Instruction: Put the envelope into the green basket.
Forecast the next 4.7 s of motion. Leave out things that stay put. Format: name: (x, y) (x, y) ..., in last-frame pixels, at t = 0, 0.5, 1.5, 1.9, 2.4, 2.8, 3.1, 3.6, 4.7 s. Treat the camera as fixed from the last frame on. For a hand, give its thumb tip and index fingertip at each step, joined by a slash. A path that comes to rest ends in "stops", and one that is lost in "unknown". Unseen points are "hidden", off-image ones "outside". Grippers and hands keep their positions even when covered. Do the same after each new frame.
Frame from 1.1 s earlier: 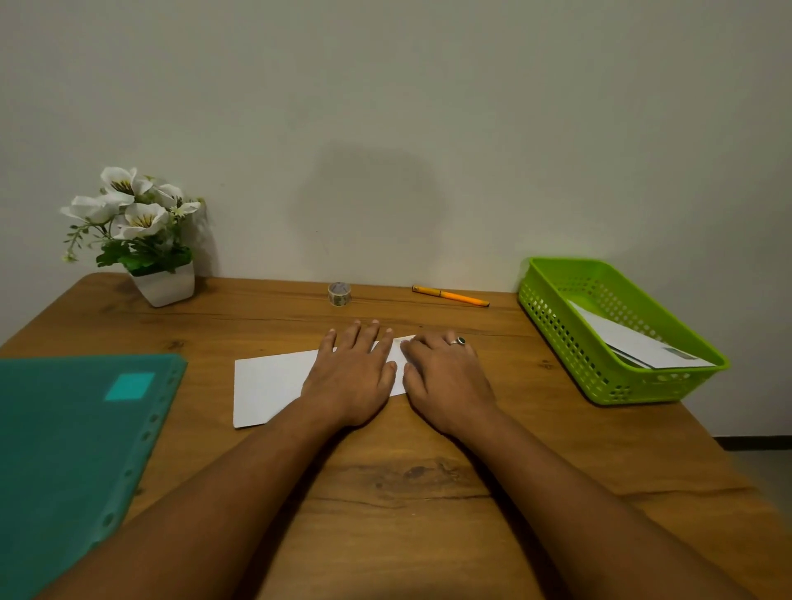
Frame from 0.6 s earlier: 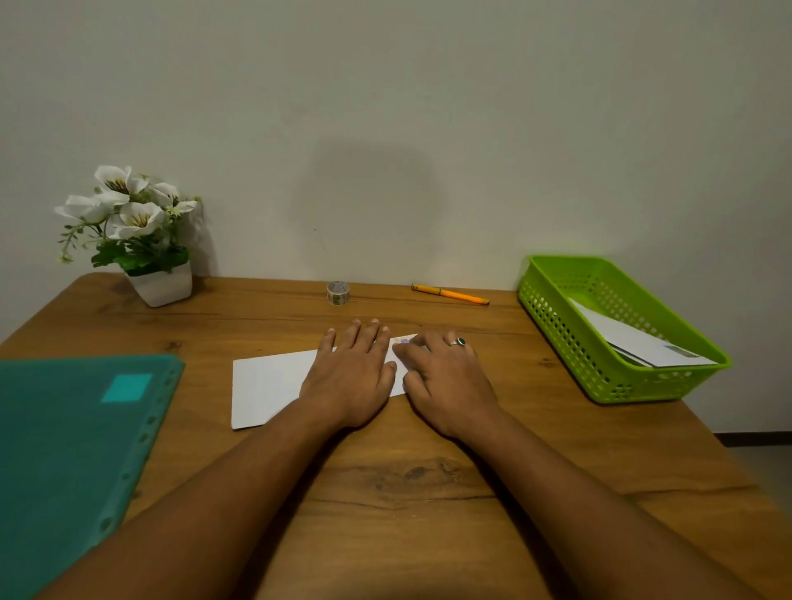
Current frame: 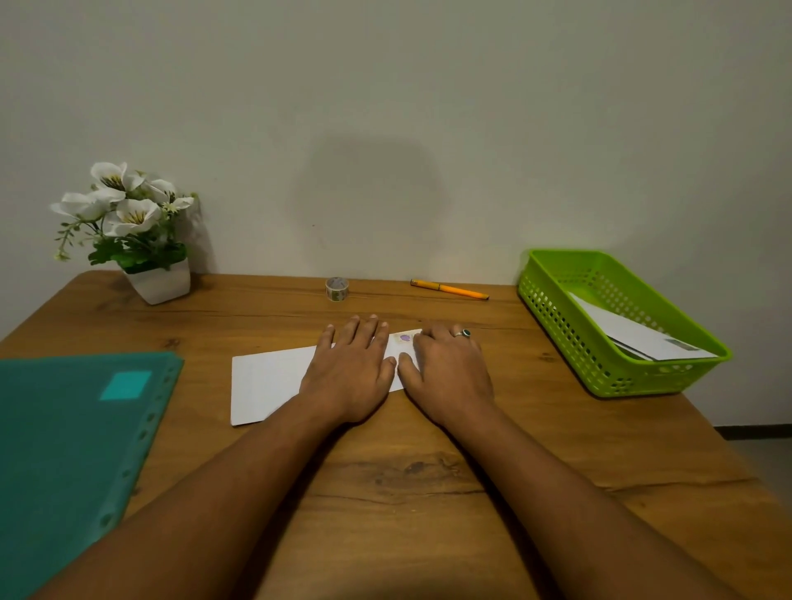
white stamped envelope: (329, 372) (328, 374) (332, 374) (333, 373) (341, 376) (344, 376) (372, 360) (455, 361) (644, 331)
left hand: (392, 352)/(385, 316) (390, 353)/(385, 317) (392, 354)/(385, 318) (392, 353)/(385, 317) (324, 390)/(304, 332) (271, 368)/(254, 329) (273, 335)/(277, 324) (350, 330)/(351, 331) (550, 329)/(547, 302)
right hand: (406, 352)/(418, 349) (403, 353)/(396, 338) (416, 358)/(412, 355) (406, 358)/(406, 348) (399, 382)/(419, 350) (411, 388)/(425, 350) (469, 375)/(474, 357) (559, 393)/(560, 395) (684, 352)/(684, 376)

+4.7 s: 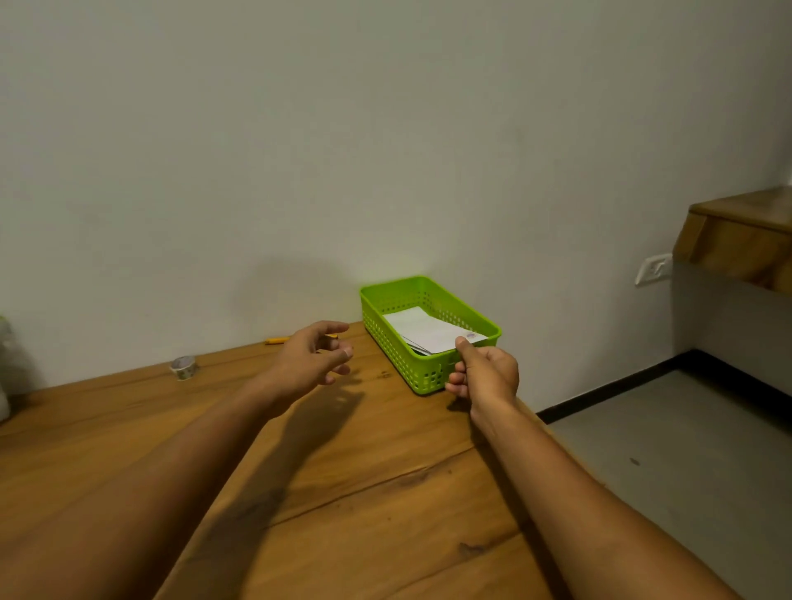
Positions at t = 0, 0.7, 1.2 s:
left hand: (349, 351)/(349, 329) (16, 465)/(9, 435) (59, 505)/(56, 468)
right hand: (460, 339)/(463, 358) (234, 425)/(250, 424) (183, 483)/(206, 432)

